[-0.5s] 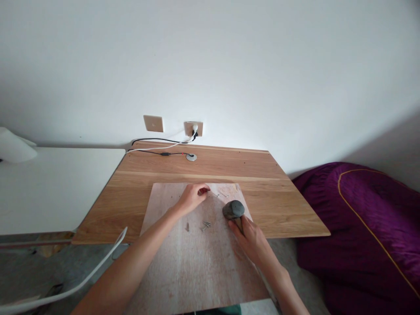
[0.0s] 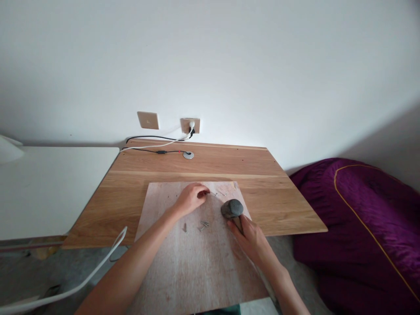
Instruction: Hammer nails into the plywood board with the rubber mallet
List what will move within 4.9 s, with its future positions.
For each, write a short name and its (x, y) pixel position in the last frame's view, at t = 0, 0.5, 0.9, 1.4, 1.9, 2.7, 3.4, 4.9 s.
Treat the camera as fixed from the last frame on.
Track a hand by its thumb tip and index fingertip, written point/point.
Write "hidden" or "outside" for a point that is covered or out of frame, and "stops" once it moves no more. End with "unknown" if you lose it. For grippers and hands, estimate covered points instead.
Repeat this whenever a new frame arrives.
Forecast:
rubber mallet: (236, 221) (234, 219) (229, 198) (220, 201) (225, 198) (226, 194) (219, 201) (230, 215)
left hand: (204, 195)/(210, 194) (206, 195)/(211, 195) (206, 196)/(210, 187) (203, 197)/(212, 188) (206, 196)/(211, 190) (206, 197)/(211, 184) (210, 199)/(210, 180) (191, 215)/(199, 216)
right hand: (231, 221)/(236, 228) (230, 217)/(235, 229) (222, 193)/(225, 203) (212, 198)/(218, 208) (218, 194)/(220, 203) (221, 191)/(219, 198) (214, 196)/(216, 205) (225, 214)/(227, 223)

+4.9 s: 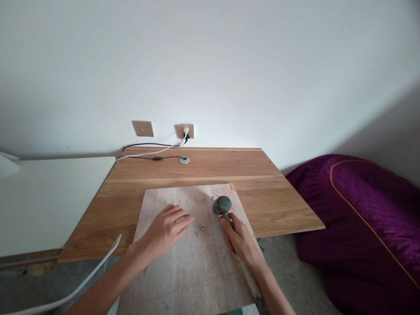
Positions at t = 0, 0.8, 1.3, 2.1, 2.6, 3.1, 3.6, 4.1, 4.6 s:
rubber mallet: (227, 218) (227, 217) (227, 217) (227, 217) (222, 213) (207, 204) (208, 206) stops
left hand: (188, 220)/(196, 220) (193, 200)/(195, 201) (195, 199)/(199, 197) (194, 199)/(195, 202) stops
right hand: (222, 217)/(224, 226) (221, 217)/(224, 226) (220, 217)/(225, 228) (221, 217)/(225, 227) (215, 213)/(219, 221) (201, 204)/(202, 210) stops

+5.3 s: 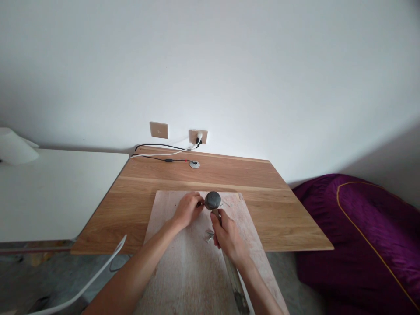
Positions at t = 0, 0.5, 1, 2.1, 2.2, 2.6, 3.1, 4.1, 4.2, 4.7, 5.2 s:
rubber mallet: (216, 213) (228, 225) (228, 225) (226, 225) (223, 220) (209, 209) stops
left hand: (201, 205)/(205, 209) (205, 220)/(211, 219) (210, 236)/(214, 238) (195, 205)/(197, 205) (194, 204)/(197, 203) (193, 205)/(197, 206) stops
right hand: (211, 214)/(211, 220) (222, 222)/(222, 232) (223, 223)/(222, 232) (221, 224)/(220, 232) (218, 219)/(217, 227) (204, 209)/(206, 215) stops

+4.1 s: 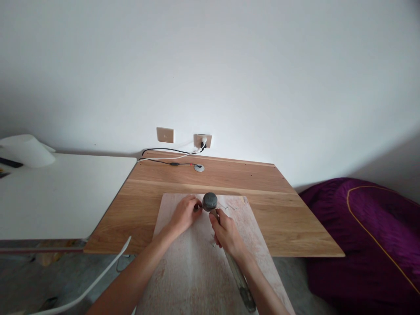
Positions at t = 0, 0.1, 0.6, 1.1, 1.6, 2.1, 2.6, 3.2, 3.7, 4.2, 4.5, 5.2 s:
rubber mallet: (214, 214) (215, 214) (215, 213) (214, 213) (221, 215) (235, 229) (236, 229) (236, 229) (235, 229) (214, 215) (206, 212) (206, 211)
left hand: (198, 209)/(202, 210) (198, 209)/(202, 210) (198, 209)/(202, 210) (197, 209)/(202, 211) (198, 208)/(202, 207) (217, 240)/(214, 243) (191, 205)/(194, 206) (193, 207)/(197, 206) (193, 208)/(198, 207) (192, 208)/(199, 200) stops
right hand: (211, 215)/(210, 220) (211, 213)/(210, 219) (211, 213)/(211, 219) (210, 214)/(209, 218) (216, 215)/(218, 222) (230, 228)/(231, 237) (231, 228)/(232, 238) (231, 228)/(232, 238) (230, 229)/(232, 237) (210, 216)/(212, 223) (203, 213)/(203, 218) (203, 213)/(203, 219)

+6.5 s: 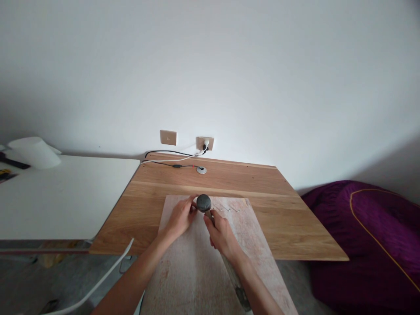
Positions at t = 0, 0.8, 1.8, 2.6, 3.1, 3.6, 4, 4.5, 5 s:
rubber mallet: (208, 214) (237, 236) (237, 236) (202, 212) (201, 214) (201, 214) (202, 212) (202, 213) (240, 230)
left hand: (193, 211)/(200, 197) (221, 249)/(223, 249) (190, 209)/(195, 208) (188, 210)/(194, 202) (187, 210)/(194, 200) (187, 210)/(193, 203) (188, 209)/(193, 205) (187, 209)/(194, 200) (222, 258)/(230, 269)
right hand: (204, 216)/(205, 222) (232, 235)/(232, 246) (232, 236)/(232, 245) (198, 214)/(199, 220) (199, 216)/(199, 221) (198, 217)/(197, 221) (197, 214)/(197, 220) (197, 214)/(199, 220) (233, 229)/(237, 236)

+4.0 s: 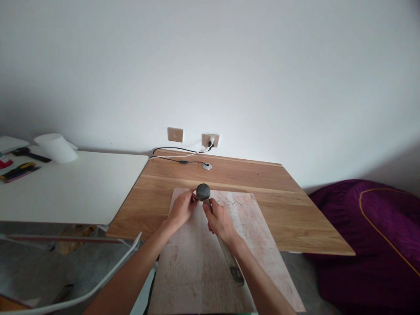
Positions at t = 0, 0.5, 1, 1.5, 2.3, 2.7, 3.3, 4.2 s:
rubber mallet: (207, 204) (208, 205) (244, 221) (233, 217) (217, 213) (205, 204) (202, 204) (222, 216)
left hand: (194, 202)/(198, 198) (193, 202)/(199, 194) (227, 246)/(234, 256) (194, 204)/(199, 203) (189, 203)/(194, 202) (188, 202)/(194, 198) (188, 202)/(193, 192) (188, 203)/(192, 192)
right hand: (203, 206)/(203, 211) (203, 206)/(204, 211) (238, 219)/(241, 227) (227, 215)/(230, 224) (210, 212)/(213, 219) (198, 203)/(202, 210) (196, 205)/(199, 210) (219, 211)/(214, 216)

